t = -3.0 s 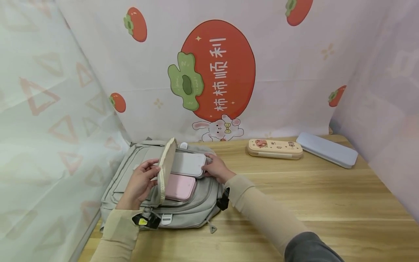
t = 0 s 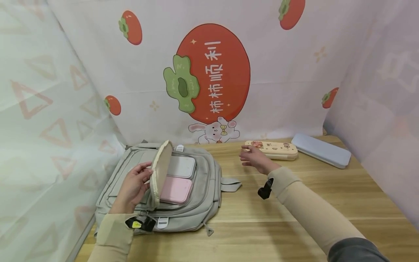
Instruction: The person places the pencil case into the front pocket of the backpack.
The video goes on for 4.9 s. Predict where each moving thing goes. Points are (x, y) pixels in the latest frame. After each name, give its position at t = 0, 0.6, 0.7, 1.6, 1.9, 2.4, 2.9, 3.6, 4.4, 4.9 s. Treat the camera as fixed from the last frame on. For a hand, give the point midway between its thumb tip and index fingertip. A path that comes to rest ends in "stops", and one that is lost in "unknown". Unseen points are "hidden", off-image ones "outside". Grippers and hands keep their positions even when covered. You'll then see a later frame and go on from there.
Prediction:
right hand: (242, 151) (261, 151) (265, 151) (298, 148) (300, 152) (297, 151) (297, 151) (294, 153) (293, 156) (296, 155)

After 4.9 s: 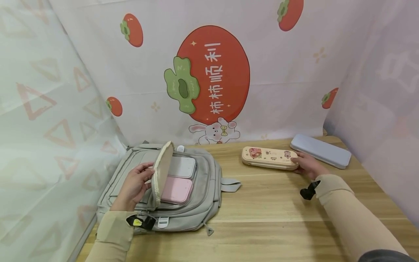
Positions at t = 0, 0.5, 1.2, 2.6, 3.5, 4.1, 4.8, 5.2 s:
cream cartoon pencil case: (270, 158) (269, 156) (255, 155) (242, 159) (228, 165) (216, 172) (209, 176) (204, 178)
right hand: (296, 155) (296, 154) (282, 152) (269, 154) (256, 159) (243, 163) (234, 169) (230, 172)

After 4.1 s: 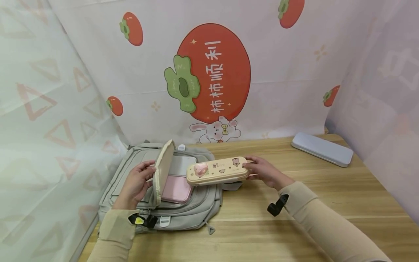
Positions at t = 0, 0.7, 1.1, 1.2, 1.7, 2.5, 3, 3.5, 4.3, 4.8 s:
cream cartoon pencil case: (217, 171) (210, 175) (205, 177) (204, 177) (197, 180) (189, 184) (184, 185) (181, 186) stops
grey backpack's front pocket flap: (162, 171) (162, 171) (165, 172) (165, 172) (166, 171) (169, 171) stops
left hand: (155, 164) (155, 165) (159, 168) (159, 168) (163, 166) (168, 164) (171, 165) (170, 164) (170, 165) (166, 164)
right hand: (244, 162) (235, 167) (231, 171) (231, 171) (223, 177) (209, 181) (195, 181) (188, 181) (186, 180) (209, 171)

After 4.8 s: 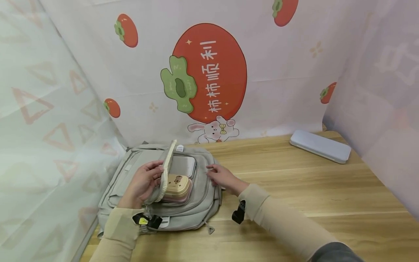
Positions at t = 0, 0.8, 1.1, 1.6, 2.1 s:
right hand: (207, 171) (236, 164) (242, 162) (257, 156) (279, 151)

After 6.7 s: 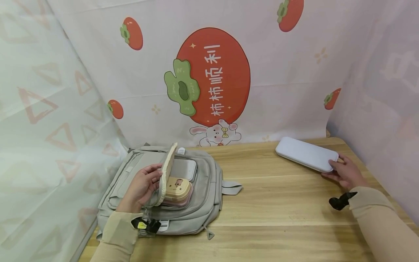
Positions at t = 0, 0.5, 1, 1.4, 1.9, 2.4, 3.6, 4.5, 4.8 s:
light blue pencil case: (306, 154) (301, 155) (295, 152) (289, 152) (282, 152) (273, 153) (254, 154) (243, 155) (239, 156)
right hand: (336, 155) (329, 155) (324, 153) (317, 152) (310, 151) (301, 151) (281, 149) (269, 150) (265, 150)

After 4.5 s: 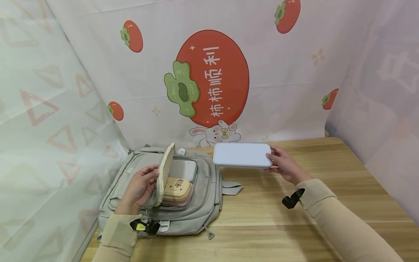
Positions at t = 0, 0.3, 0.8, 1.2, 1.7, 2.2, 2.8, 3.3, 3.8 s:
light blue pencil case: (242, 155) (239, 156) (229, 158) (224, 160) (214, 163) (207, 164) (203, 166) (195, 167) (191, 166)
right hand: (268, 150) (264, 150) (254, 152) (248, 153) (238, 155) (231, 156) (227, 160) (221, 162) (213, 162)

